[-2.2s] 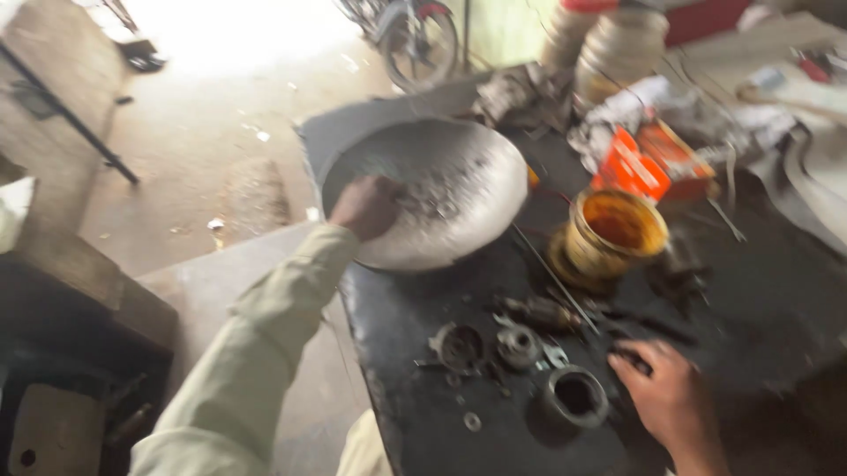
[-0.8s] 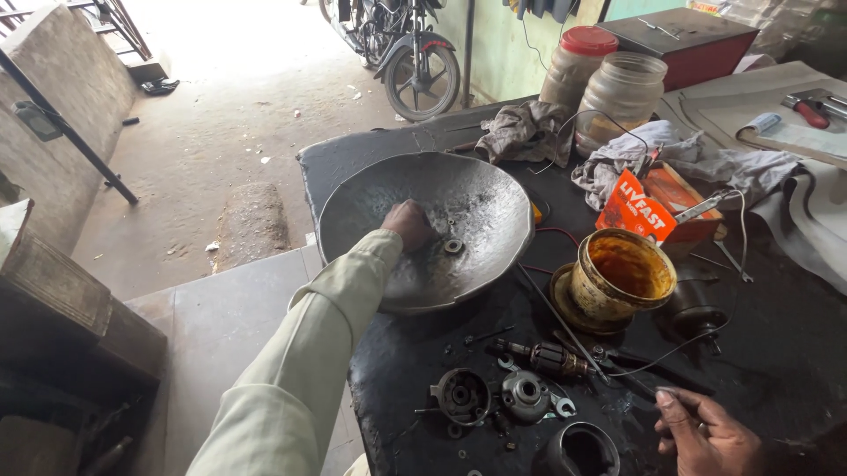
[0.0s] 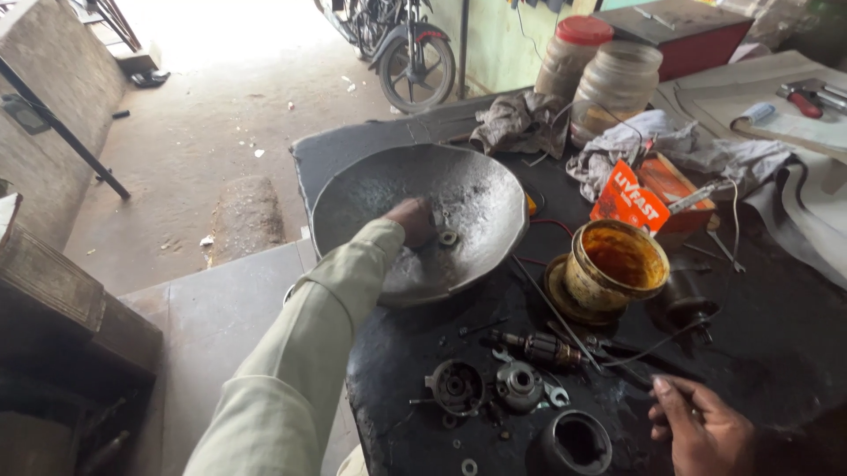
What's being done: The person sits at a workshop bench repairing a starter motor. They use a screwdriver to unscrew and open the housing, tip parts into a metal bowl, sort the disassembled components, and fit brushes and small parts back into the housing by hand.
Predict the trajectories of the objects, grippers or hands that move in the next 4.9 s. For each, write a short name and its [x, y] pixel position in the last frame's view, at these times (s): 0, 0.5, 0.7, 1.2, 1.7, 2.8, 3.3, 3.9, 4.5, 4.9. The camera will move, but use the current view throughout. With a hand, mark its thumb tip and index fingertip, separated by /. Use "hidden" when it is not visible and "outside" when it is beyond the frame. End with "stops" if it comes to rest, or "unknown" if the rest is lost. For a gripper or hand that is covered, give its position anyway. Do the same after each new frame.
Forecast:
large tabbed metal washer: [449, 238] [449, 238] [449, 238] [449, 238] [449, 238] [449, 238] [449, 238] [438, 291] [424, 356] [434, 360]
left hand: [428, 236]/[421, 234] [439, 348]/[437, 344] [444, 347]/[435, 339] [413, 239]/[426, 246] [397, 205]/[399, 204] [442, 208]/[445, 203] [446, 216]/[454, 210] [440, 245]/[442, 240] [409, 367]/[413, 350] [403, 366]/[413, 350]

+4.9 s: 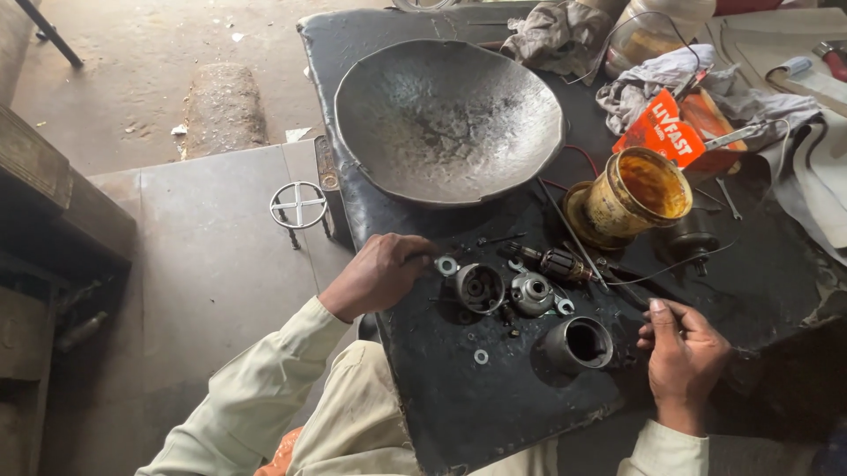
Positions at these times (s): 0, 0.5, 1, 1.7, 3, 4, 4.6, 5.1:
wide metal bowl: [449, 122] [443, 120] [425, 60] [410, 81] stops
round motor end cap with mounting ears: [479, 288] [479, 288] [479, 288] hidden [407, 329] [430, 354] [431, 379] [431, 379]
cylindrical motor body: [580, 344] [580, 344] [580, 344] hidden [569, 385] hidden hidden hidden
left hand: [427, 263]/[435, 250] [398, 173]/[413, 189] [379, 102]/[390, 105] [431, 269]/[465, 214] [390, 335]/[401, 297] [418, 371]/[417, 315] [424, 349]/[426, 318] [430, 316]/[428, 282]
right hand: [657, 302]/[649, 303] [658, 300]/[651, 302] [670, 295]/[663, 295] [699, 355]/[650, 286] [547, 403]/[603, 365] [493, 315]/[506, 316] [491, 316]/[503, 301] [481, 319]/[487, 299]

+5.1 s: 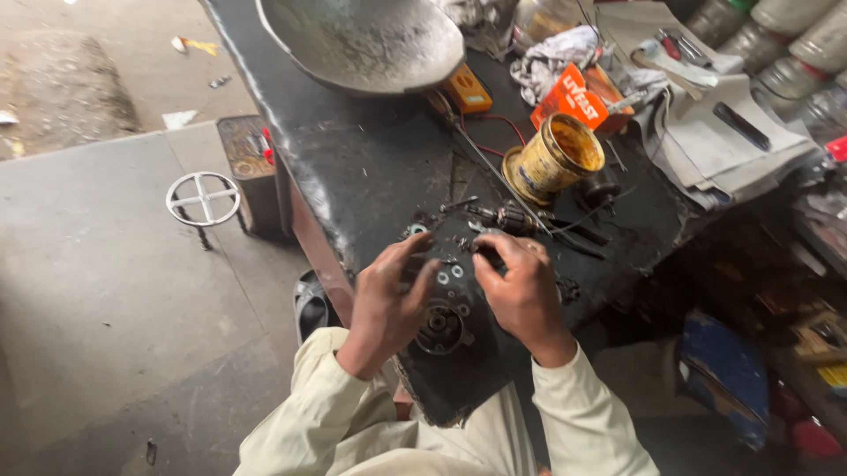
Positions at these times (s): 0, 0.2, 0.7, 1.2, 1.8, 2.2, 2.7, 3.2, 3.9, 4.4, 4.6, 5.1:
short terminal bolt with brush: [479, 247] [451, 256] [393, 340] [398, 372] [420, 396] [455, 392] [506, 378] [512, 354] [495, 328] [478, 321] [475, 320] [452, 293]
left hand: [435, 260]/[427, 231] [440, 266]/[445, 250] [370, 354]/[378, 333] [380, 385]/[388, 367] [406, 402]/[412, 386] [435, 399]/[437, 383] [480, 375]/[477, 361] [487, 351]/[486, 344] [483, 332]/[482, 317] [472, 332]/[472, 318] [469, 324]/[468, 313] [442, 303]/[441, 292]
right hand: [475, 258]/[478, 241] [464, 266]/[460, 251] [405, 351]/[403, 332] [418, 387]/[412, 370] [437, 399]/[429, 390] [475, 398]/[466, 375] [549, 385]/[530, 376] [551, 356]/[532, 350] [512, 343]/[497, 324] [494, 328]/[482, 323] [492, 319]/[481, 317] [479, 306]/[479, 308]

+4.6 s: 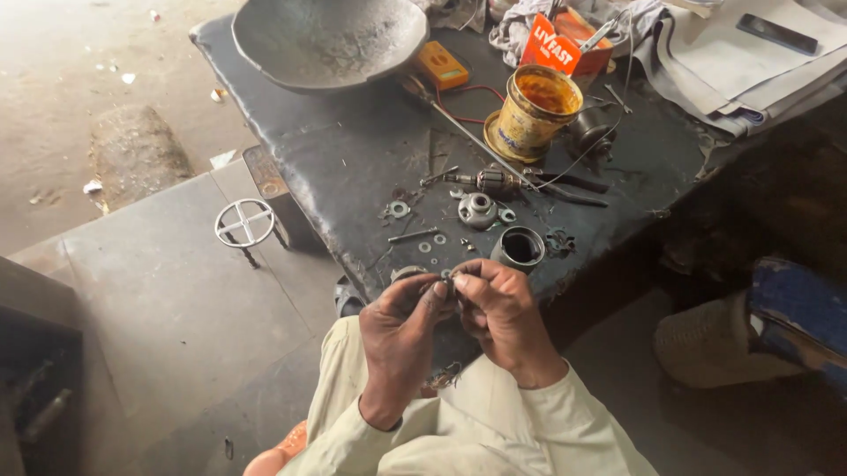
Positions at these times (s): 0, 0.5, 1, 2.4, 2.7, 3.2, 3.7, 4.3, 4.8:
short terminal bolt with brush: [447, 284] [423, 261] [414, 267] [429, 263] [419, 245] [439, 226] [396, 208] [434, 214] [440, 211]
left hand: [440, 288]/[441, 279] [411, 271]/[413, 262] [399, 270]/[405, 261] [414, 256]/[426, 262] [403, 236]/[417, 246] [429, 227]/[428, 227] [385, 202]/[389, 200] [427, 220]/[428, 199] [431, 210]/[430, 210]
right hand: [463, 281]/[455, 281] [461, 273]/[463, 275] [464, 274]/[459, 255] [439, 272]/[427, 258] [449, 249]/[437, 247] [455, 232]/[446, 229] [459, 230]/[450, 228] [449, 202]/[445, 222] [448, 211]/[445, 221]

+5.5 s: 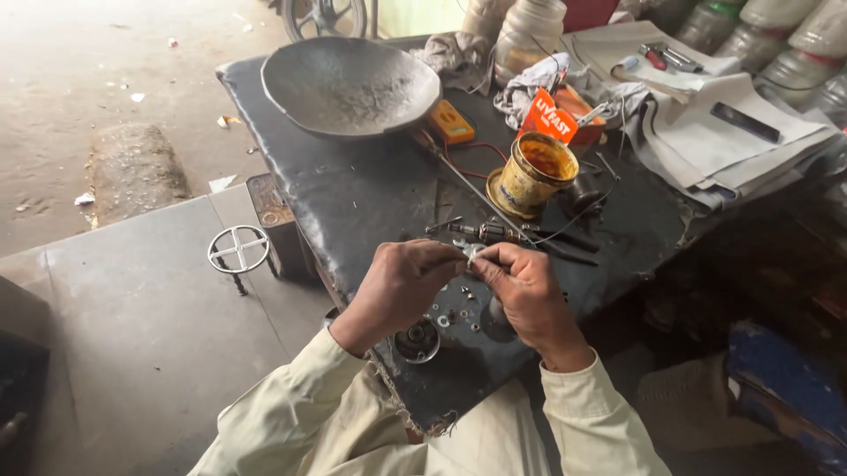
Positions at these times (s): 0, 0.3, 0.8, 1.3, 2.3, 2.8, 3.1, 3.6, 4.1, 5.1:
round motor end cap with mounting ears: [417, 341] [417, 341] [417, 341] [417, 341] [408, 328] [403, 328] [405, 316] [397, 314] stops
small black square insulator: hidden hidden hidden hidden [444, 283] [437, 293] [433, 293] [415, 300] stops
small dark insulating ring: hidden hidden hidden hidden hidden hidden hidden hidden [425, 290] [398, 302]
left hand: [459, 268]/[462, 254] [462, 269]/[464, 268] [460, 269]/[451, 276] [460, 278]/[459, 267] [395, 341]/[396, 310] [389, 349]/[393, 313] [394, 333]/[394, 304] [391, 331]/[388, 304] [388, 333]/[385, 305] [387, 338]/[382, 306]
right hand: [474, 264]/[466, 268] [486, 263]/[480, 273] [480, 264]/[473, 274] [470, 264]/[461, 275] [451, 280]/[443, 268] [437, 288]/[430, 283] [438, 278]/[430, 283] [445, 279]/[431, 274] [434, 281]/[427, 282] [422, 317]/[399, 299]

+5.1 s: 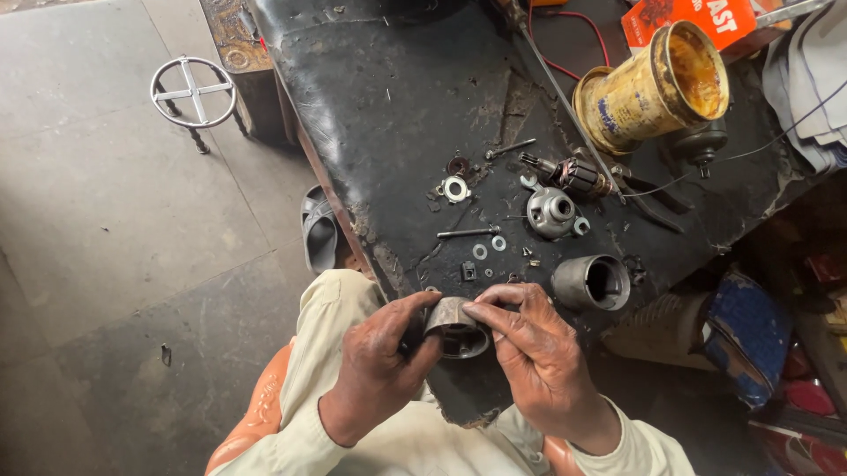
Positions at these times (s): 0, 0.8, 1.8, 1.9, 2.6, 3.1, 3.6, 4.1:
small dark insulating ring: [464, 307] [463, 305] hidden hidden hidden [515, 293] hidden hidden
left hand: [434, 338]/[432, 294] [433, 338]/[428, 296] [446, 341]/[432, 304] [448, 340]/[433, 307] [451, 341]/[432, 308] [455, 347]/[430, 309] [447, 354]/[425, 313] [393, 356]/[402, 318]
right hand: [496, 332]/[469, 306] [490, 332]/[469, 306] [471, 313]/[469, 295] [470, 311]/[469, 294] [471, 314]/[471, 295] [518, 316]/[527, 290] [475, 277]/[477, 257] [463, 346]/[464, 322]

